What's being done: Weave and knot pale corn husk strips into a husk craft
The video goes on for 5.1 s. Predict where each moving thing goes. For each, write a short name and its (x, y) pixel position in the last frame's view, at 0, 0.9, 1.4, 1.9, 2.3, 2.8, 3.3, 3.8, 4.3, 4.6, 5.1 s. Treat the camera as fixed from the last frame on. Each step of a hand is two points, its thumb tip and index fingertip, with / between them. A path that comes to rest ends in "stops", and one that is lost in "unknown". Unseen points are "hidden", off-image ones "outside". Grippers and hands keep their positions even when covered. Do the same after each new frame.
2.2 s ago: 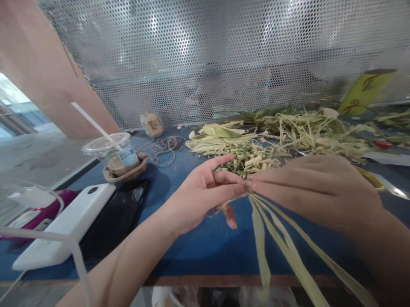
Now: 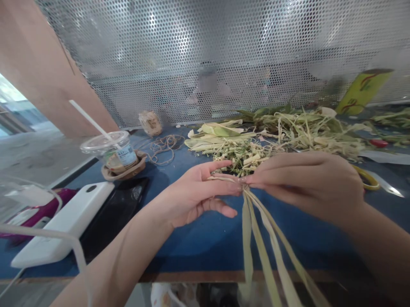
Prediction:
knotted bundle of pale corn husk strips: (254, 217) (242, 219) (240, 220) (237, 216) (238, 216) (246, 211) (257, 205) (258, 208) (256, 208) (253, 205) (248, 207)
left hand: (238, 189)/(233, 163) (237, 188)/(232, 162) (244, 190)/(234, 162) (235, 186)/(196, 134) (236, 188)/(198, 133) (241, 179)/(210, 133) (247, 180)/(212, 134) (243, 180)/(203, 124) (245, 185)/(201, 115) (242, 185)/(218, 116) (236, 182)/(207, 114)
right hand: (260, 178)/(249, 187) (254, 182)/(244, 189) (262, 192)/(254, 196) (248, 183)/(242, 185) (248, 183)/(241, 184) (253, 179)/(255, 188) (274, 214)/(260, 192) (281, 212)/(258, 193) (259, 187)/(250, 183) (256, 181)/(253, 182) (257, 183)/(256, 196)

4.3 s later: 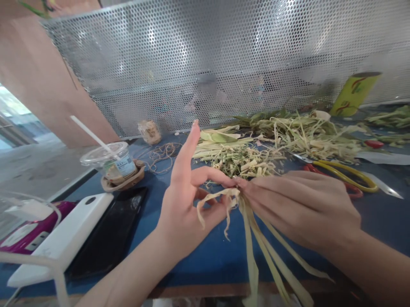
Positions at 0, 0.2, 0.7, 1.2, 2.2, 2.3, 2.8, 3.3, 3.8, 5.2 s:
knotted bundle of pale corn husk strips: (250, 218) (247, 215) (242, 218) (251, 214) (233, 216) (233, 216) (230, 222) (237, 213) (266, 177) (247, 157)
left hand: (238, 195)/(194, 128) (235, 195)/(209, 130) (230, 192)/(199, 128) (229, 196)/(213, 139) unknown
right hand: (253, 196)/(244, 191) (250, 190)/(248, 191) (251, 192)/(250, 205) (250, 182)/(249, 189) (243, 188)/(249, 201) (244, 191)/(251, 202) (247, 194)/(254, 204) (226, 188)/(230, 189) (244, 172)/(240, 168) (287, 143)/(266, 143)

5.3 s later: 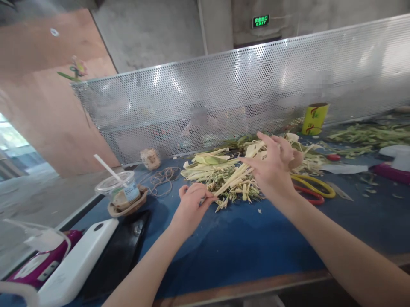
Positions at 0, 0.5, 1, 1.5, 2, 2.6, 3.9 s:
knotted bundle of pale corn husk strips: (233, 178) (220, 187) (205, 183) (207, 185) (209, 183) (211, 185) (215, 198)
left hand: (214, 197)/(212, 202) (216, 199)/(217, 189) (210, 191)/(209, 202) (203, 183)/(204, 196) (200, 182)/(200, 178) (209, 189)/(203, 180) (223, 199)/(224, 205)
right hand: (256, 161)/(243, 160) (212, 162)/(218, 172) unknown

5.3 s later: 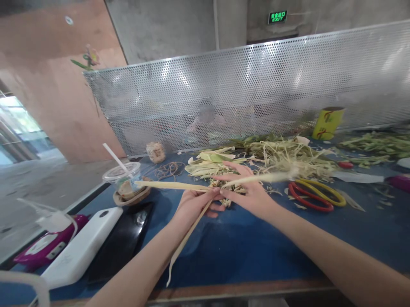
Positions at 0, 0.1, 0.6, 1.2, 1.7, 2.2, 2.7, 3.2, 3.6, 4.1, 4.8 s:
knotted bundle of pale corn husk strips: (217, 191) (216, 194) (220, 193) (210, 197) (213, 197) (214, 189) (218, 191) (219, 194) (213, 193) (218, 197) (215, 202)
left hand: (220, 191)/(222, 193) (221, 196)/(224, 196) (229, 194)/(225, 194) (220, 192)/(213, 192) (218, 188)/(213, 190) (213, 185)/(212, 184) (221, 192)/(219, 189) (223, 194)/(220, 194) (232, 206)/(229, 205) (235, 207)/(231, 207) (232, 206)/(230, 213)
right hand: (223, 187)/(215, 179) (219, 195)/(213, 185) (225, 181)/(225, 179) (216, 210)/(215, 213) (219, 205)/(217, 212) (223, 189)/(221, 188) (224, 184)/(231, 184) (227, 191)/(227, 192) (224, 195)/(221, 197) (222, 194)/(221, 189) (224, 201)/(214, 204)

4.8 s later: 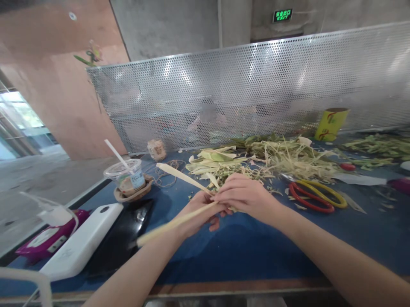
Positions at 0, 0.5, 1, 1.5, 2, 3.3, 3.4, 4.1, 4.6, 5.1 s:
knotted bundle of pale corn husk strips: (215, 200) (218, 202) (225, 201) (230, 187) (234, 190) (231, 195) (231, 195) (230, 188) (230, 189) (228, 183)
left hand: (232, 205)/(229, 211) (240, 210)/(237, 214) (240, 210)/(230, 202) (230, 196)/(222, 174) (228, 197)/(232, 189) (230, 194)/(232, 189) (230, 195)/(232, 188) (224, 196)/(229, 181) (227, 196)/(228, 180) (225, 189)/(222, 174)
right hand: (224, 199)/(214, 202) (225, 200)/(211, 181) (228, 198)/(227, 196) (228, 184)/(233, 180) (236, 177)/(225, 169) (235, 189)/(240, 193) (235, 188)/(238, 192) (236, 185)/(238, 191) (234, 186)/(234, 191) (231, 183)/(238, 158)

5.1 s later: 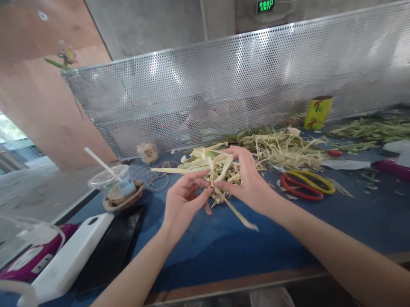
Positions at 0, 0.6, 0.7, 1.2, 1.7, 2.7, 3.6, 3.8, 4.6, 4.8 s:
knotted bundle of pale corn husk strips: (215, 182) (219, 185) (221, 187) (220, 177) (224, 170) (214, 184) (217, 186) (214, 187) (211, 188) (210, 187)
left hand: (212, 189)/(208, 173) (216, 191)/(202, 171) (216, 190)/(202, 171) (213, 189)/(190, 165) (206, 190)/(190, 166) (204, 179)/(208, 181) (225, 203)/(219, 185) (216, 191)/(217, 178) (210, 182)/(214, 189) (209, 183)/(211, 187)
right hand: (218, 182)/(225, 156) (212, 198)/(212, 191) (213, 202)/(213, 192) (213, 190)/(211, 179) (229, 162)/(228, 161) (214, 199)/(207, 179) (221, 177)/(211, 179) (222, 175)/(207, 176) unknown

